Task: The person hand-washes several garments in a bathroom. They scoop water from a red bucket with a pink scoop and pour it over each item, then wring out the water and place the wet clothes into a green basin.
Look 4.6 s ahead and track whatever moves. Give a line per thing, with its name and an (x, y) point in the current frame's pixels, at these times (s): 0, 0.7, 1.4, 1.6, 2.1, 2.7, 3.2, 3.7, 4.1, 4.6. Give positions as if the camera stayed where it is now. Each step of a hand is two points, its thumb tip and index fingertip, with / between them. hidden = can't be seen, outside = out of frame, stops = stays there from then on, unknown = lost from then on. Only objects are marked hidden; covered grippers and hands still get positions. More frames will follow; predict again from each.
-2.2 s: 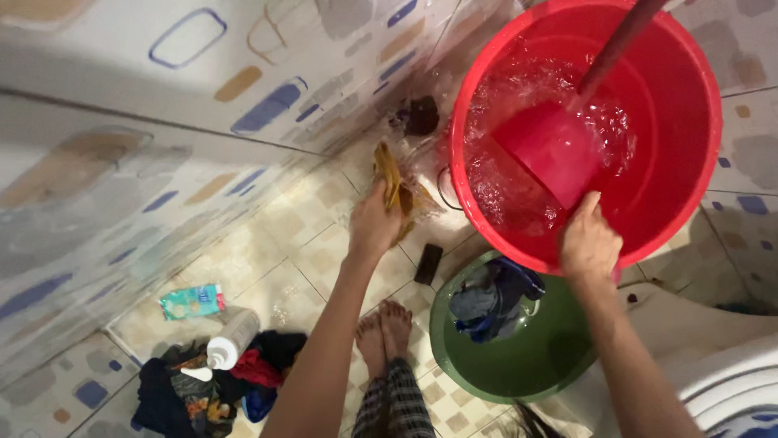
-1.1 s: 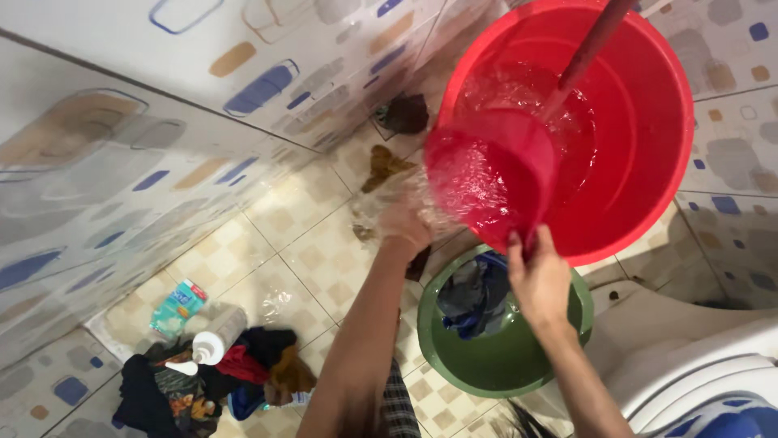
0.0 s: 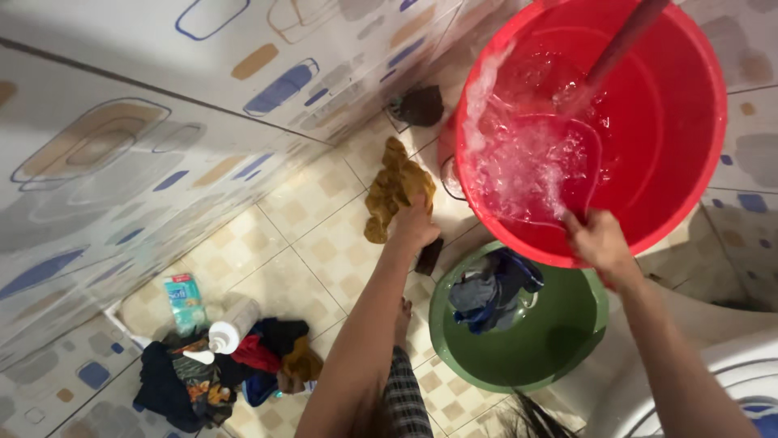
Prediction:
pink water scoop: (541, 170) (508, 164) (549, 168) (549, 183) (530, 166) (554, 171) (549, 153) (461, 143) (596, 155) (538, 178)
yellow garment with dark stripes: (396, 191) (395, 179) (401, 193) (397, 198) (397, 187) (404, 187) (398, 200) (408, 205) (394, 194) (393, 195)
left hand: (432, 228)/(419, 190) (432, 206)/(423, 181) (422, 217)/(420, 209) (438, 220)/(429, 213) (431, 187)/(426, 185) (427, 205)/(417, 213) (430, 230)/(416, 209) (401, 192)/(398, 181) (378, 223)/(373, 205) (397, 245)/(386, 219)
right hand: (562, 209)/(565, 232) (561, 238)/(576, 219) (556, 204)/(573, 225) (564, 224)/(568, 246) (553, 250)/(569, 245) (566, 206)/(575, 205) (523, 212)/(522, 209) (476, 214)/(489, 202) (610, 210)/(630, 189) (552, 214)/(569, 242)

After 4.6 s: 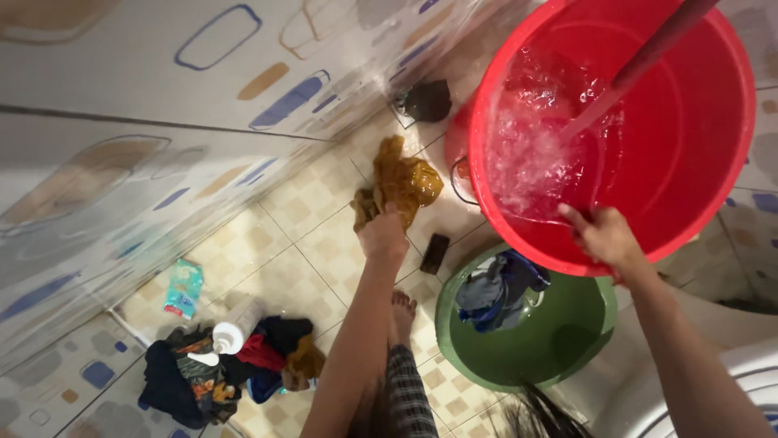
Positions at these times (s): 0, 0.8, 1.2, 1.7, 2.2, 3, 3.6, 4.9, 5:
pink water scoop: (550, 170) (509, 151) (561, 180) (557, 164) (557, 164) (557, 164) (557, 164) hidden hidden
yellow garment with dark stripes: (399, 185) (398, 175) (407, 194) (379, 284) (384, 231) (424, 362) outside (471, 374) outside
left hand: (401, 236)/(391, 209) (407, 203)/(390, 178) (395, 202)/(388, 197) (343, 386)/(334, 354) (318, 264)/(381, 281) (400, 336)/(459, 323) outside (407, 296)/(465, 204) outside/(567, 316)
right hand: (564, 209)/(580, 238) (573, 247)/(584, 228) (580, 215)/(621, 203) (428, 212)/(398, 213) (410, 232)/(370, 233) outside/(442, 434) outside/(333, 408) outside/(536, 294) outside/(652, 369)

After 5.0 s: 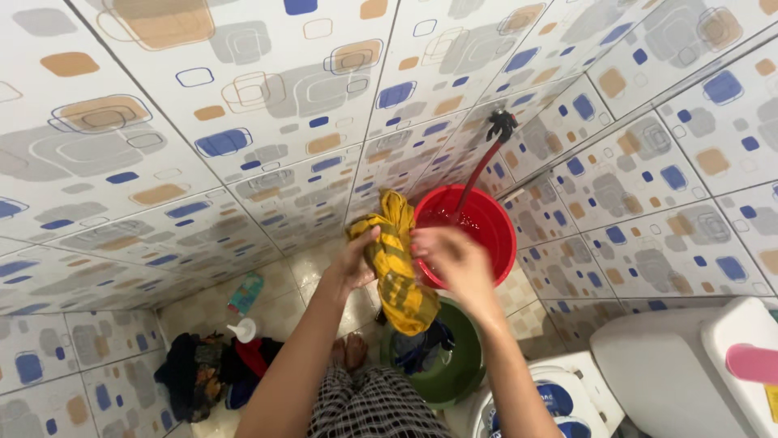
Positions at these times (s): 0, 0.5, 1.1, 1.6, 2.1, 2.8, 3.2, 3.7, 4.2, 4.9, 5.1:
yellow garment with dark stripes: (396, 262) (424, 267) (405, 285) (403, 235) (405, 246) (399, 266) (402, 272) (406, 268) (398, 282) (408, 214) (415, 213)
left hand: (378, 224)/(414, 222) (423, 268)/(448, 273) (437, 260)/(427, 255) (420, 275)/(427, 235) (412, 209)/(407, 201) (403, 220)/(425, 240) (405, 224)/(430, 255) (426, 251)/(435, 250) (435, 255)/(430, 243) (421, 200)/(429, 197) (439, 200)/(441, 196)
right hand: (424, 249)/(430, 236) (482, 218)/(432, 184) (397, 217)/(398, 210) (380, 211)/(414, 167) (393, 196)/(426, 181) (508, 202)/(451, 186) (486, 212)/(434, 204) (442, 189)/(432, 202) (405, 188)/(410, 215) (403, 242)/(447, 218) (405, 245)/(412, 220)

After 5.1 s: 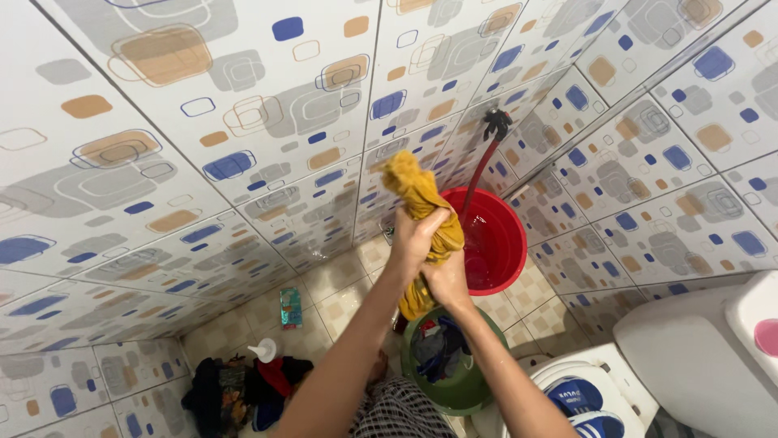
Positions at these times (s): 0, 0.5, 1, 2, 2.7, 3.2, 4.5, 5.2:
pink water scoop: hidden hidden hidden (487, 242) (494, 269) (486, 245) (470, 240) (459, 251)
yellow garment with dark stripes: (423, 225) (428, 237) (438, 201) (389, 278) (389, 281) (383, 285) (390, 280) (426, 290)
left hand: (444, 210)/(446, 206) (424, 215)/(429, 197) (446, 289)/(453, 259) (401, 273)/(404, 276) (388, 277)/(398, 285) (387, 275)/(395, 282) (392, 274)/(401, 279) (416, 347)/(430, 349)
right hand: (417, 258)/(421, 232) (416, 264)/(411, 242) (414, 221)/(422, 213) (472, 280)/(485, 282) (462, 250)/(467, 253) (493, 261)/(503, 279) (479, 270)/(482, 284) (417, 282)/(404, 286)

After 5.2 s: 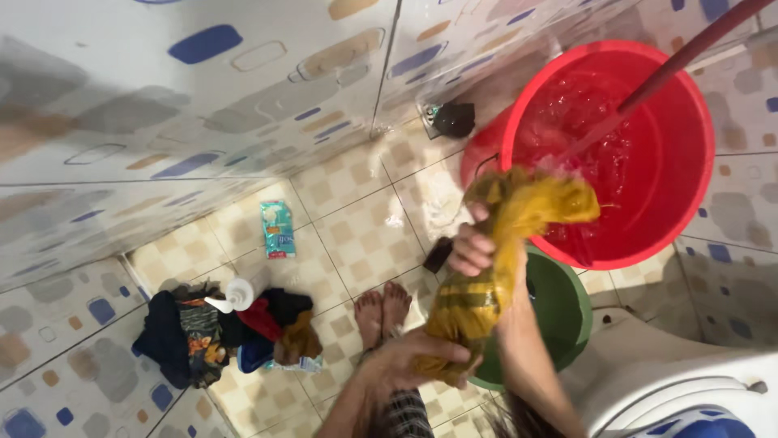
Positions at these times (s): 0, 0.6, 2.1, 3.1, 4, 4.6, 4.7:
yellow garment with dark stripes: (496, 262) (448, 245) (449, 324) (459, 342) (464, 238) (550, 319) (525, 313)
left hand: (464, 355)/(481, 349) (438, 273)/(447, 261) (488, 330)/(487, 313) (494, 315)/(487, 315) (508, 293)/(508, 282) (534, 334)/(484, 299) (478, 323)/(450, 298)
right hand: (485, 248)/(459, 248) (420, 253)/(429, 212) (440, 276)/(453, 268) (456, 239)/(459, 254) (460, 337)/(471, 310) (521, 365)/(535, 354) (491, 355)/(516, 334)

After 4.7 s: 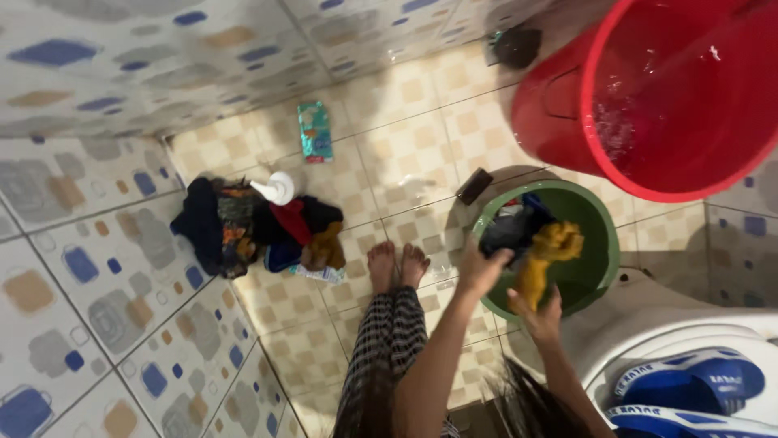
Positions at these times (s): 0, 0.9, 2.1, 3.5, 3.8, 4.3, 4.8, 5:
pink water scoop: hidden hidden (597, 166) (599, 154) (605, 138) (629, 61) (638, 88) (657, 136)
yellow garment with dark stripes: (547, 262) (529, 260) stops
small mustard-brown garment with beige band: (325, 248) (334, 237) (598, 31) (601, 13) (580, 41) (561, 62) (547, 80) (569, 71)
left hand: (510, 253)/(481, 231) (335, 257)/(322, 254) (541, 86)/(528, 87) (538, 87)/(529, 64) (528, 114)/(523, 94) (493, 128)/(523, 106) (502, 67)/(511, 85) (497, 65)/(517, 86)
right hand: (512, 290)/(539, 276) (388, 249)/(394, 245) (604, 171)/(612, 176) (608, 161)/(603, 153) (628, 167)/(616, 178) (625, 122)/(641, 109) (618, 169)/(685, 131) (647, 187)/(692, 156)

